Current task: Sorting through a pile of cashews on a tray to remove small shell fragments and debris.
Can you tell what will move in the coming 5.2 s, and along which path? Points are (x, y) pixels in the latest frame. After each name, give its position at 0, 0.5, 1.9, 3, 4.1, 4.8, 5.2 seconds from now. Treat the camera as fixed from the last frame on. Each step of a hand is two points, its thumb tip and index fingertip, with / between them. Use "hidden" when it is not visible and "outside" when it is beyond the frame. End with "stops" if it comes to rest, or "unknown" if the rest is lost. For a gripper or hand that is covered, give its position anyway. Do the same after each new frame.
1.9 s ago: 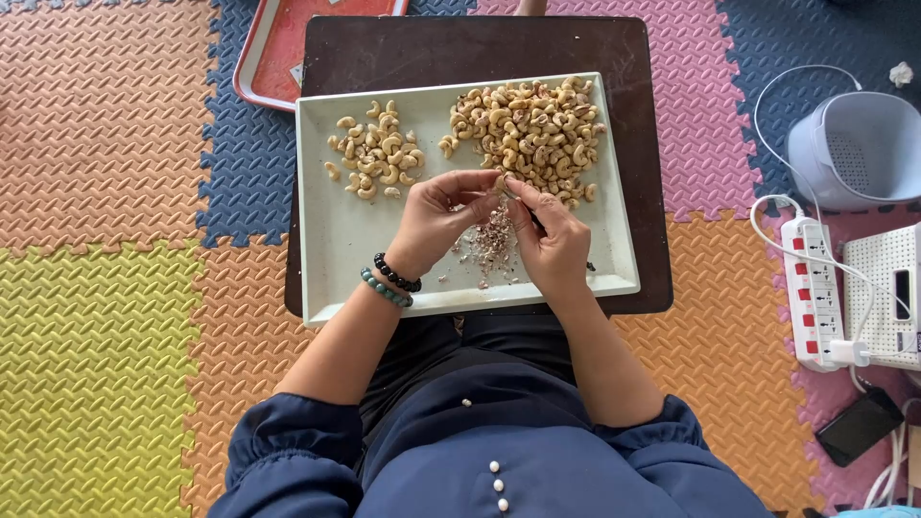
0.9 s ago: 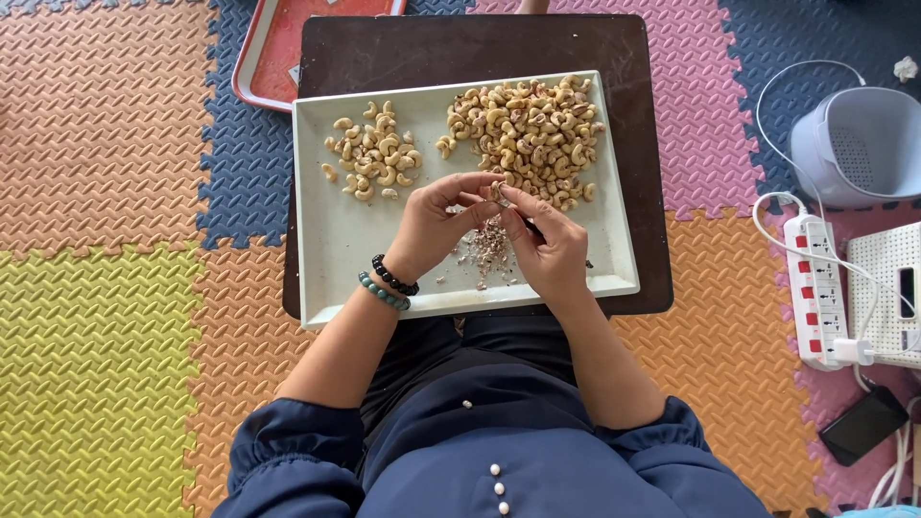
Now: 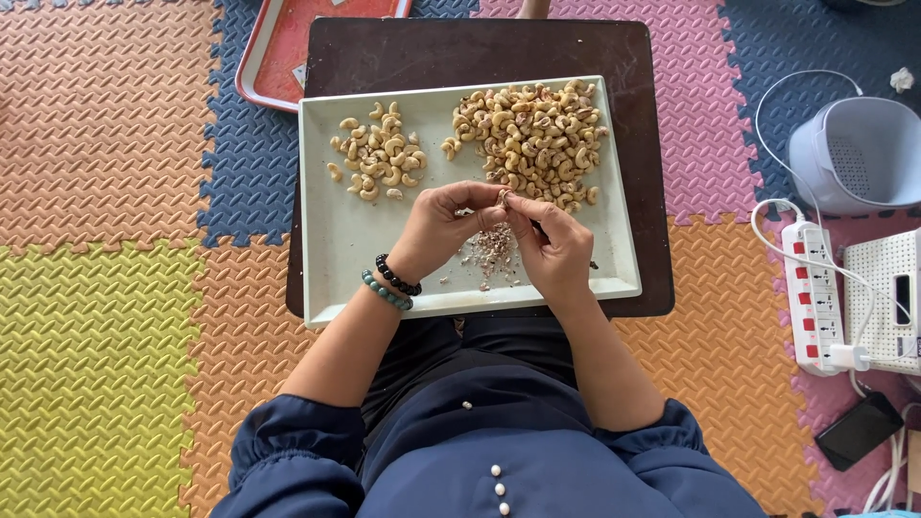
small black-handled knife: (540, 230) (540, 230) (540, 233) (541, 231) (556, 237) (537, 234) (556, 239)
left hand: (505, 213)/(504, 191) (502, 207)/(503, 187) (490, 192)/(499, 173) (488, 196)/(498, 186) (484, 199)/(496, 198) (486, 197)/(495, 187) (494, 209)/(499, 188)

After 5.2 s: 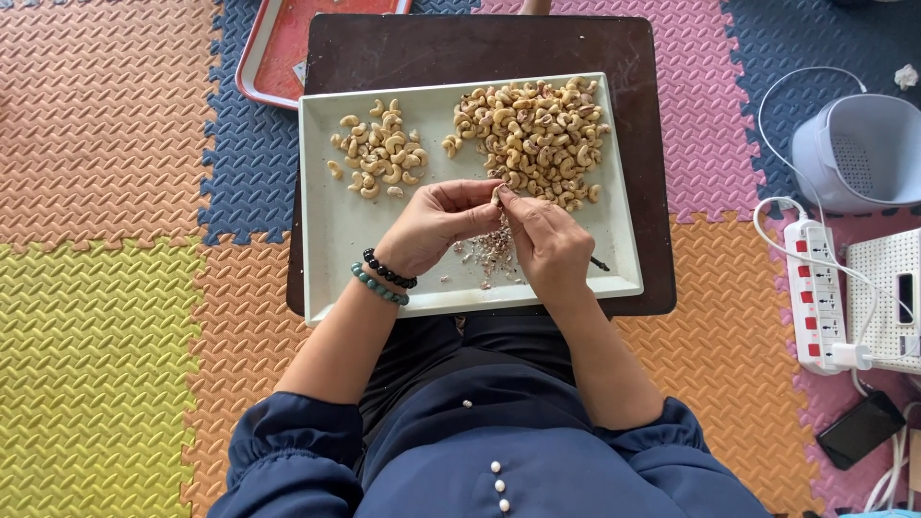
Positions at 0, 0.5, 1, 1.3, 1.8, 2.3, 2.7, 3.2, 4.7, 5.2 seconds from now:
small black-handled knife: (555, 236) (535, 229) (538, 228) (554, 228) (559, 228) (548, 224) stops
cashew nut: (497, 196) (496, 193) (500, 194) (461, 178) hidden hidden hidden hidden hidden hidden
cashew nut: (453, 140) (453, 140) (453, 140) (453, 140) (455, 139) (505, 187) stops
left hand: (494, 206)/(498, 185) (495, 205)/(497, 179) (496, 203)/(500, 185) (465, 180)/(461, 160) (440, 148)/(441, 154) (508, 202)/(508, 174) (507, 202)/(506, 178) (509, 206)/(505, 184) stops
right hand: (506, 206)/(498, 195) (507, 211)/(504, 194) (509, 207)/(505, 191) (521, 201)/(513, 188) (521, 201)/(513, 189) (519, 200)/(517, 185) (515, 205)/(518, 185) (517, 200)/(512, 189) stops

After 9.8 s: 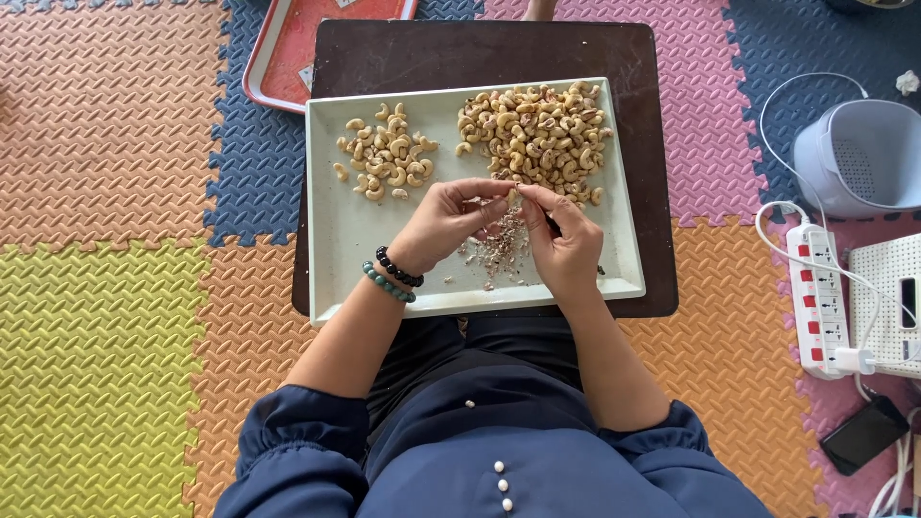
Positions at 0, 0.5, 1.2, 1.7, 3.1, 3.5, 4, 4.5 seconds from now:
right hand: (524, 200)/(518, 188) (517, 207)/(513, 194) (516, 214)/(516, 196) (518, 211)/(517, 198) (514, 217)/(520, 198) (517, 212)/(515, 199) stops

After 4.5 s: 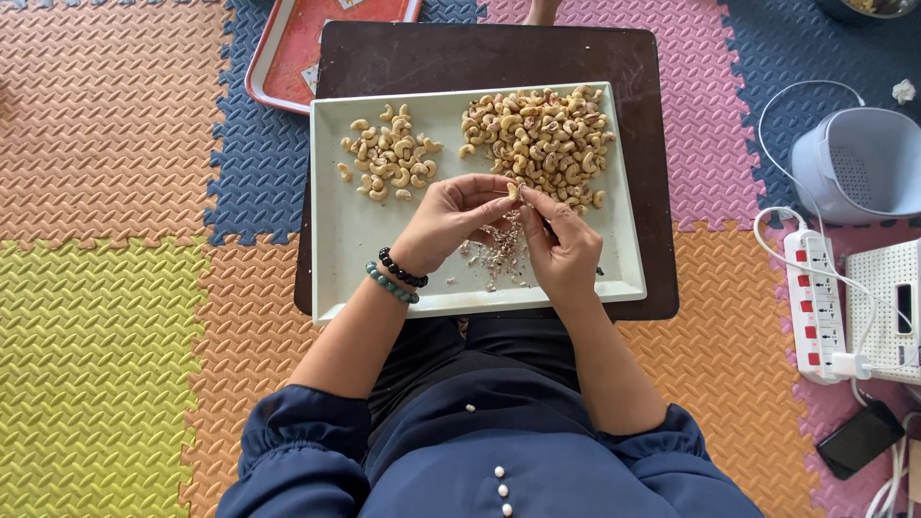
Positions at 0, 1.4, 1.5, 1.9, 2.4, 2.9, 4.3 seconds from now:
cashew nut: (512, 191) (425, 141) hidden hidden hidden hidden hidden
cashew nut: (466, 150) (466, 150) (466, 150) (466, 143) (510, 191) stops
left hand: (508, 201)/(508, 185) (437, 149)/(427, 132) (428, 145)/(397, 108) (459, 152)/(460, 146) (498, 184)/(503, 173) stops

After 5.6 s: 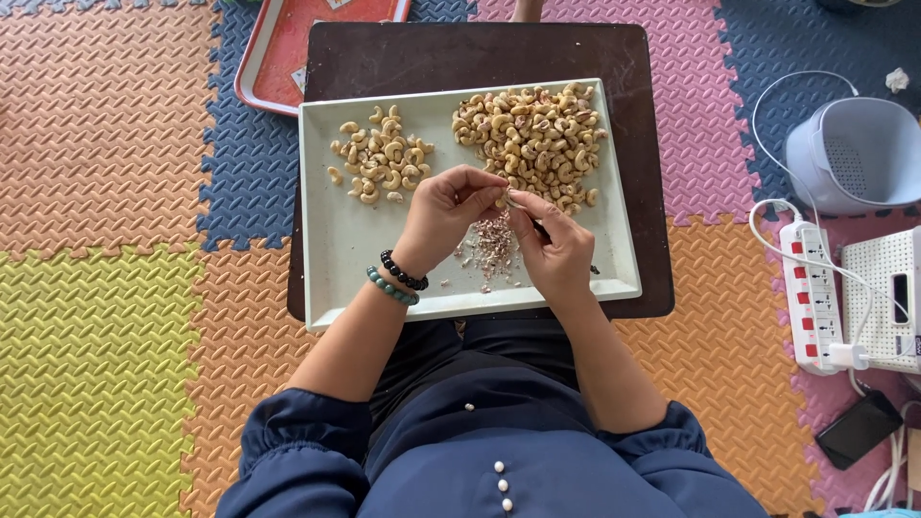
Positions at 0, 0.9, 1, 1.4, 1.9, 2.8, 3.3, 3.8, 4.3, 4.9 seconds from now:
cashew nut: hidden hidden hidden hidden hidden hidden (463, 125) (464, 122) (504, 176) (508, 189)
left hand: (494, 188)/(497, 181) (498, 190)/(502, 180) (497, 192)/(503, 181) (509, 209)/(507, 178) (507, 205)/(503, 177) (504, 208)/(504, 177) (411, 157)/(415, 133) (453, 137)/(460, 135) (497, 179)/(500, 151) (500, 194)/(502, 177)
right hand: (512, 214)/(512, 198) (520, 207)/(518, 189) (519, 208)/(517, 190) (521, 206)/(520, 190) (518, 204)/(515, 192) (523, 199)/(517, 189) (521, 202)/(513, 194) (518, 211)/(509, 202) (534, 202)/(531, 178) (516, 206)/(512, 189)

